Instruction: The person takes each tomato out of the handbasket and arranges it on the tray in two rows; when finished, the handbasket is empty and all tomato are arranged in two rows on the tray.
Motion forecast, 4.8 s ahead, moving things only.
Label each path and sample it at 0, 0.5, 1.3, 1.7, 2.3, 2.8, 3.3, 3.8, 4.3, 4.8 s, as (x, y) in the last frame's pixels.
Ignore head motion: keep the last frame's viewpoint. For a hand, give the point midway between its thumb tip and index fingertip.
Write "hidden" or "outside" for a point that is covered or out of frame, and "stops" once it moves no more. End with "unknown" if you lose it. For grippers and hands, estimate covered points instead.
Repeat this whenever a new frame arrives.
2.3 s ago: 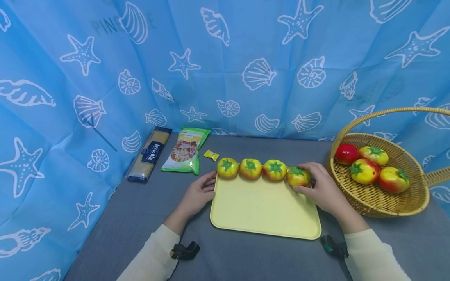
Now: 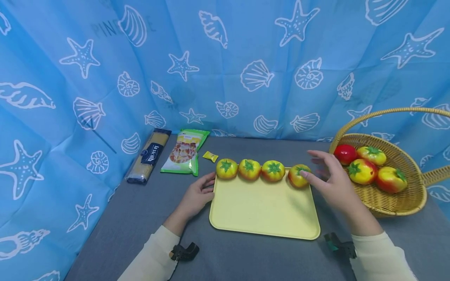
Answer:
yellow-red tomato: (362, 172) (362, 172) (362, 172) (362, 172) (355, 174) (347, 179) (349, 174) (352, 167) (342, 164) (303, 175)
right hand: (310, 162) (336, 155) (377, 152) (383, 154) (361, 165) (350, 175) (352, 171) (356, 163) (345, 161) (306, 174)

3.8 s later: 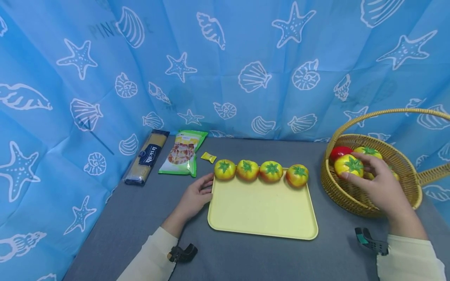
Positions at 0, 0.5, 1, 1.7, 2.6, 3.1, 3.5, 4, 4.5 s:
yellow-red tomato: (349, 167) (339, 164) (300, 175) (259, 196) (230, 194) (223, 188) stops
right hand: (352, 164) (342, 162) (304, 174) (259, 197) (232, 194) (230, 189) (229, 188) (231, 184) (248, 176)

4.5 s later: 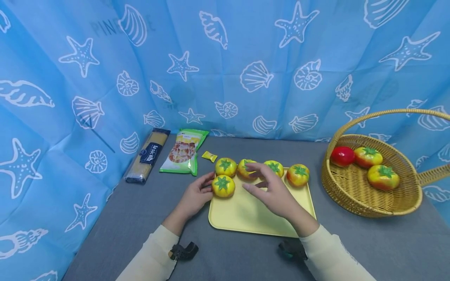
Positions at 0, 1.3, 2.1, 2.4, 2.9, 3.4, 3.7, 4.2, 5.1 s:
yellow-red tomato: (383, 177) (383, 177) (383, 177) (383, 177) (383, 177) (383, 177) (378, 175) (373, 175) (374, 165)
right hand: (250, 175) (323, 155) (374, 144) (386, 144) (397, 147) (393, 155) (383, 162) (377, 167) (374, 158)

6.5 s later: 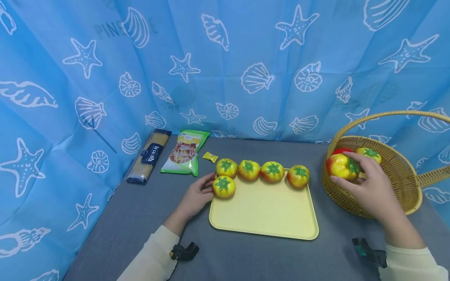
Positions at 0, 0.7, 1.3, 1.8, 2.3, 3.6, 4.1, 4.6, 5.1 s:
yellow-red tomato: (342, 168) (299, 178) (267, 191) (255, 193) (250, 190) stops
right hand: (342, 165) (300, 179) (268, 192) (257, 195) (254, 193) (253, 187) (267, 174) (298, 162) (332, 152)

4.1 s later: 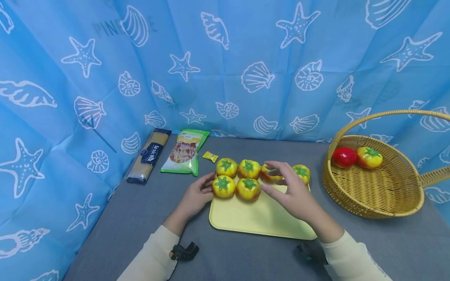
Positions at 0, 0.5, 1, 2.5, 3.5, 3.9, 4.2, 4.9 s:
yellow-red tomato: (369, 158) (369, 158) (369, 158) (369, 158) (366, 157) (367, 158) (368, 155) (373, 148)
right hand: (267, 174) (298, 162) (333, 152) (387, 123) (374, 144) (369, 152) unknown

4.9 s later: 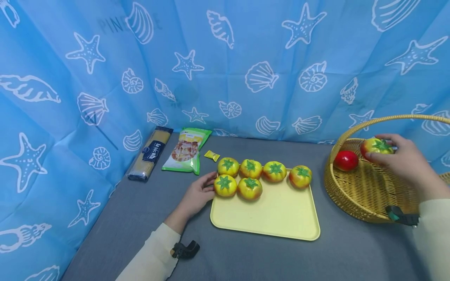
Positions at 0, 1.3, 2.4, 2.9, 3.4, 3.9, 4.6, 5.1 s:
yellow-red tomato: (376, 150) (335, 177) (283, 195) (277, 192) stops
right hand: (378, 144) (333, 176) (281, 196) (277, 193) (279, 190) (281, 188) (299, 173) (328, 159)

